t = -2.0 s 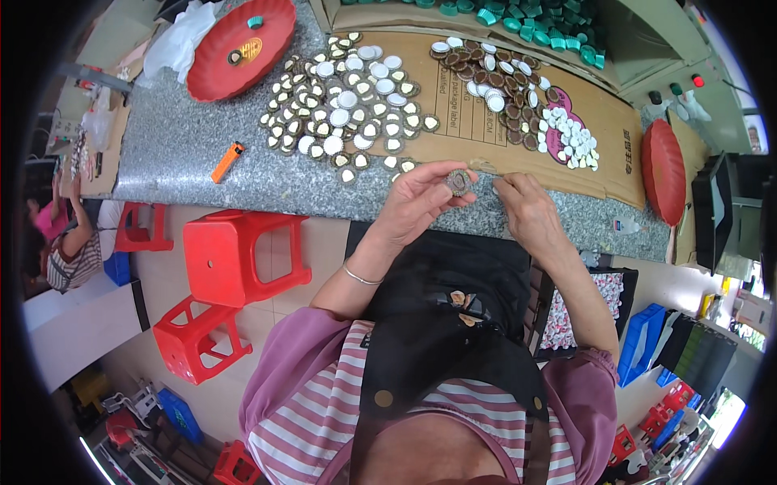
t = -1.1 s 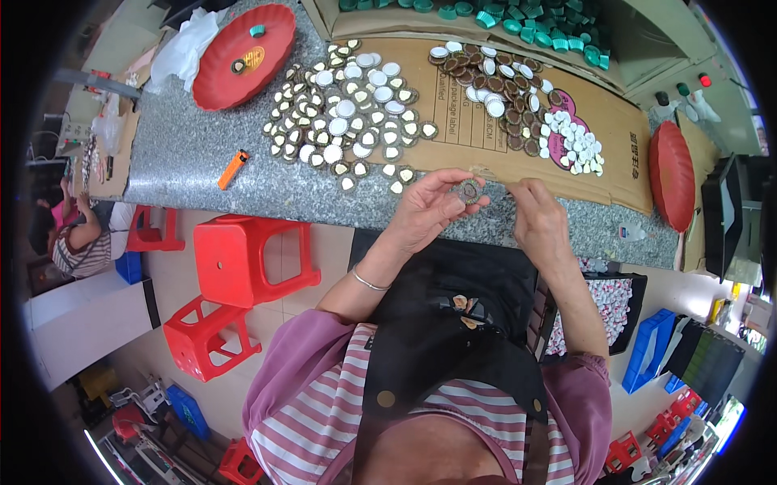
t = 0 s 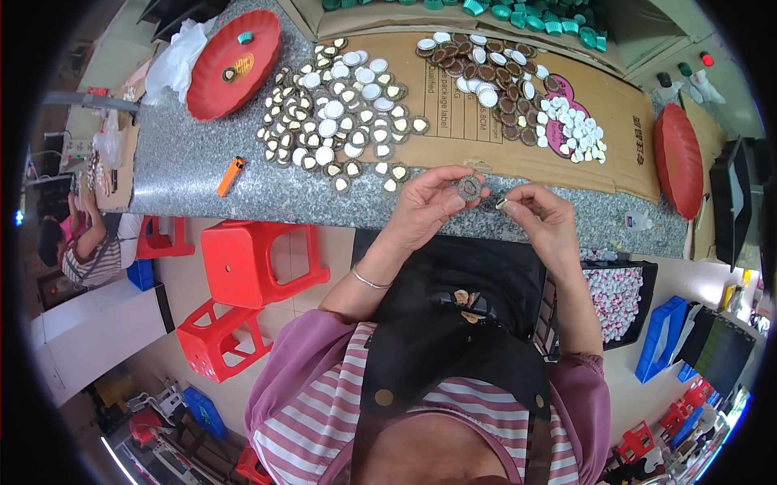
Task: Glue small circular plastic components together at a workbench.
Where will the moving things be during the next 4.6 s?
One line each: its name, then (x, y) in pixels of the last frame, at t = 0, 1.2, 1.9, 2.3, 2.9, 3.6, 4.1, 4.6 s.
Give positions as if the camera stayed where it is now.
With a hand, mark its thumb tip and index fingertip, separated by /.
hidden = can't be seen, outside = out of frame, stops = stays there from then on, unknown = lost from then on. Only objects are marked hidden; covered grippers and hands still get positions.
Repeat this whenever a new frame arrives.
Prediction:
small gold and white insert: (500, 202) (479, 194) stops
right hand: (509, 210)/(509, 204) (488, 194)/(485, 191) (488, 194)/(485, 191) (488, 194)/(484, 192) (489, 194)/(485, 192) (482, 202)/(491, 193) stops

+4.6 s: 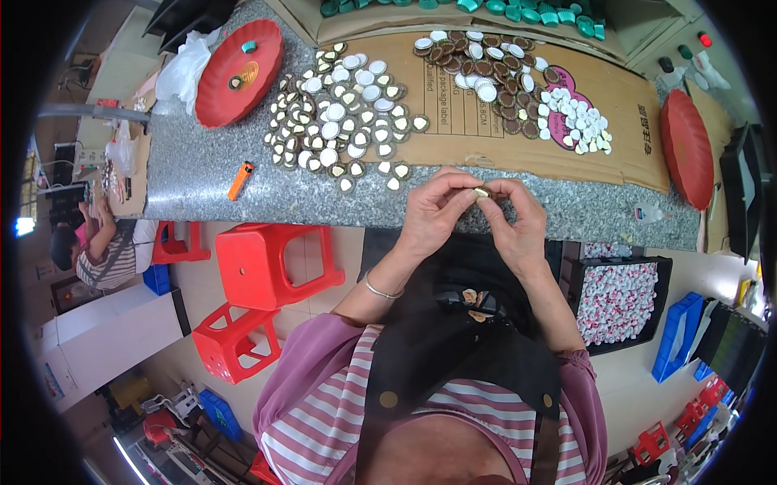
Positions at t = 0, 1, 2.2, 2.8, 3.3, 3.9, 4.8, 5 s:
small gold and white insert: (481, 192) (485, 195) (483, 194) (484, 186) (483, 188) (473, 182) (466, 188) (467, 191)
left hand: (472, 194)/(477, 184) (473, 197)/(484, 188) (472, 199)/(485, 187) (467, 191)/(480, 176) (469, 195)/(477, 181) (465, 187)/(471, 168) (459, 193)/(463, 179) (460, 197)/(464, 186)
right hand: (484, 199)/(491, 190) (491, 199)/(491, 192) (485, 199)/(488, 192) (490, 188)/(484, 176) (483, 193)/(483, 177) (485, 189)/(484, 175) (473, 195)/(475, 182) (473, 196)/(476, 187)

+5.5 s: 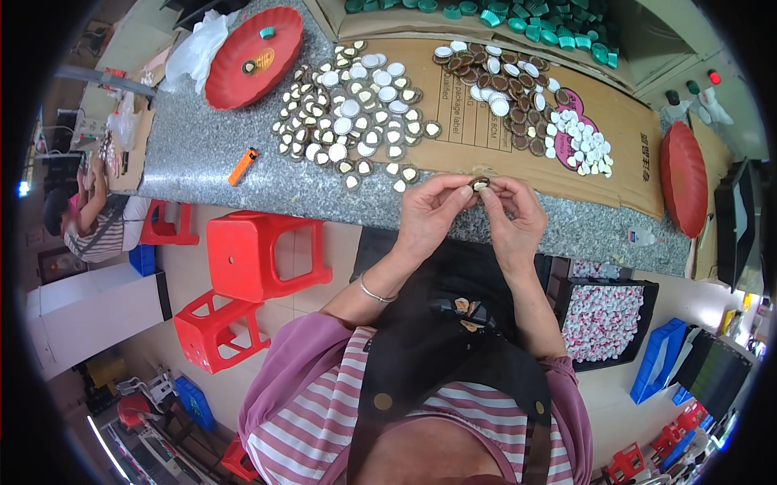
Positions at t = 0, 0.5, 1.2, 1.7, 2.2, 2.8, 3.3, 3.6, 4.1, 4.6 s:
brown round button base: (480, 183) (477, 184) (477, 178) (477, 178) (456, 178) (428, 193) (432, 179) (477, 171) (496, 206) (489, 194)
small gold and white insert: (480, 186) (477, 185) (486, 180) (491, 181) (496, 172) hidden hidden hidden hidden hidden
left hand: (467, 193)/(474, 180) (466, 195)/(473, 184) (466, 187)/(471, 180) (464, 182)/(469, 173) (444, 182)/(452, 176) (412, 200)/(420, 190) (413, 185)/(419, 177) (460, 174)/(470, 167) (491, 222)/(502, 186) (484, 211)/(487, 180)
right hand: (484, 191)/(493, 181) (482, 193)/(490, 175) (491, 189)/(496, 172) (497, 186)/(495, 177) (502, 179)/(503, 169) unknown

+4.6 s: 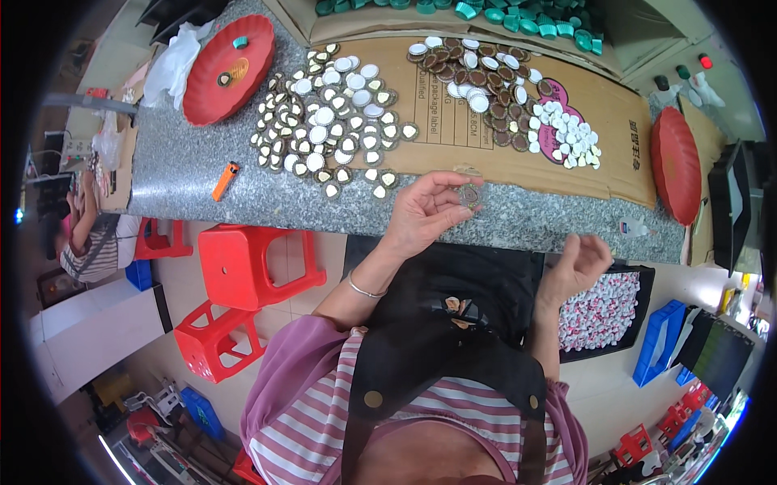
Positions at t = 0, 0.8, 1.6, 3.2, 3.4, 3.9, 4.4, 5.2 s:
brown round button base: (469, 194) (461, 188) (453, 187) (457, 192) (457, 191) (454, 188) (455, 190) (459, 196)
small translucent glue bottle: (633, 227) (636, 226) (534, 228) (511, 221) (510, 223) stops
left hand: (464, 212)/(466, 180) (454, 205)/(461, 170) (439, 192)/(458, 168) (443, 195)/(463, 174) (443, 194)/(463, 173) (440, 189)/(460, 169) (440, 191)/(461, 172) (443, 195)/(467, 180)
right hand: (570, 238)/(591, 235) (630, 215)/(637, 212) (520, 236)/(541, 213) (500, 228)/(515, 205) unknown

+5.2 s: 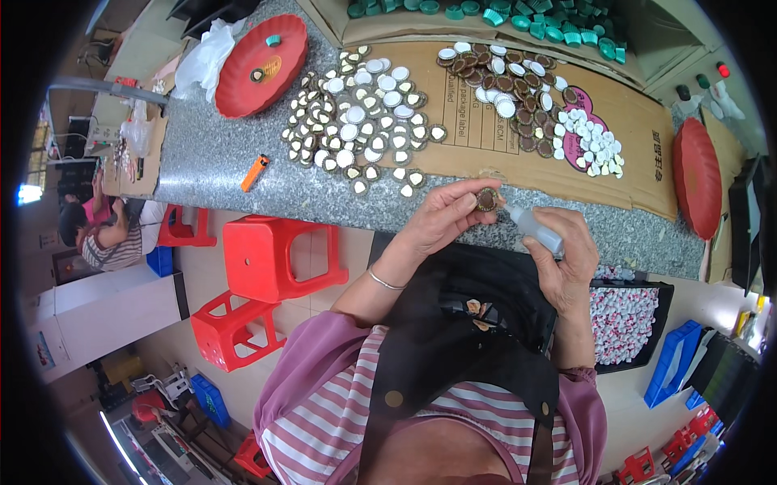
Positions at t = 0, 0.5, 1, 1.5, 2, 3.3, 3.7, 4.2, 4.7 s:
brown round button base: (487, 199) (486, 196) (475, 196) (475, 190) (492, 188) (485, 190) (502, 197) (496, 197) (497, 192)
small translucent glue bottle: (535, 232) (537, 231) (650, 246) stops
left hand: (471, 196)/(495, 184) (471, 196)/(493, 180) (463, 197)/(484, 179) (462, 193)/(484, 176) (476, 188)/(500, 171) (471, 190)/(494, 172) (487, 197)/(510, 179) (481, 202)/(504, 183) (482, 196)/(500, 175)

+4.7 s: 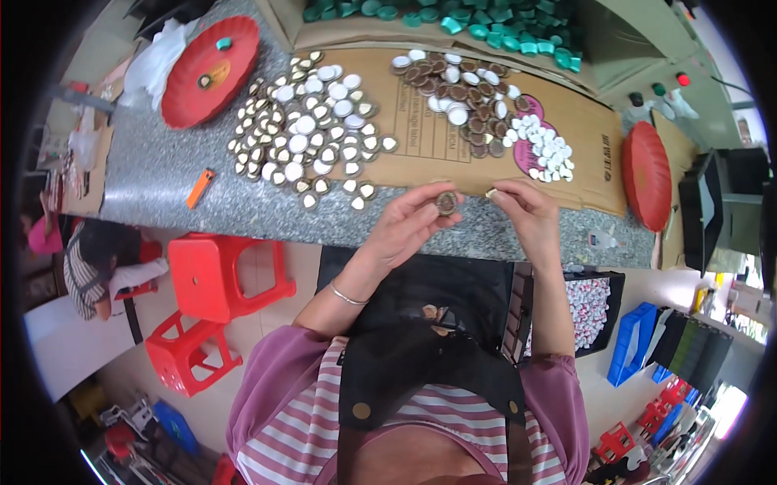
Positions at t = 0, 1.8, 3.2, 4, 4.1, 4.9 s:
small gold and white insert: (490, 193) (452, 209) (443, 208) (450, 209) (449, 206) (455, 215)
left hand: (431, 207)/(449, 185) (441, 215)/(454, 193) (435, 209)/(441, 198) (440, 213)/(447, 205) (438, 210)/(445, 202) (442, 215)/(459, 205)
right hand: (495, 195)/(494, 183) (461, 208)/(458, 203) (447, 219)/(454, 206) (450, 216)/(455, 209) (450, 215)/(455, 208) (449, 216)/(447, 213)

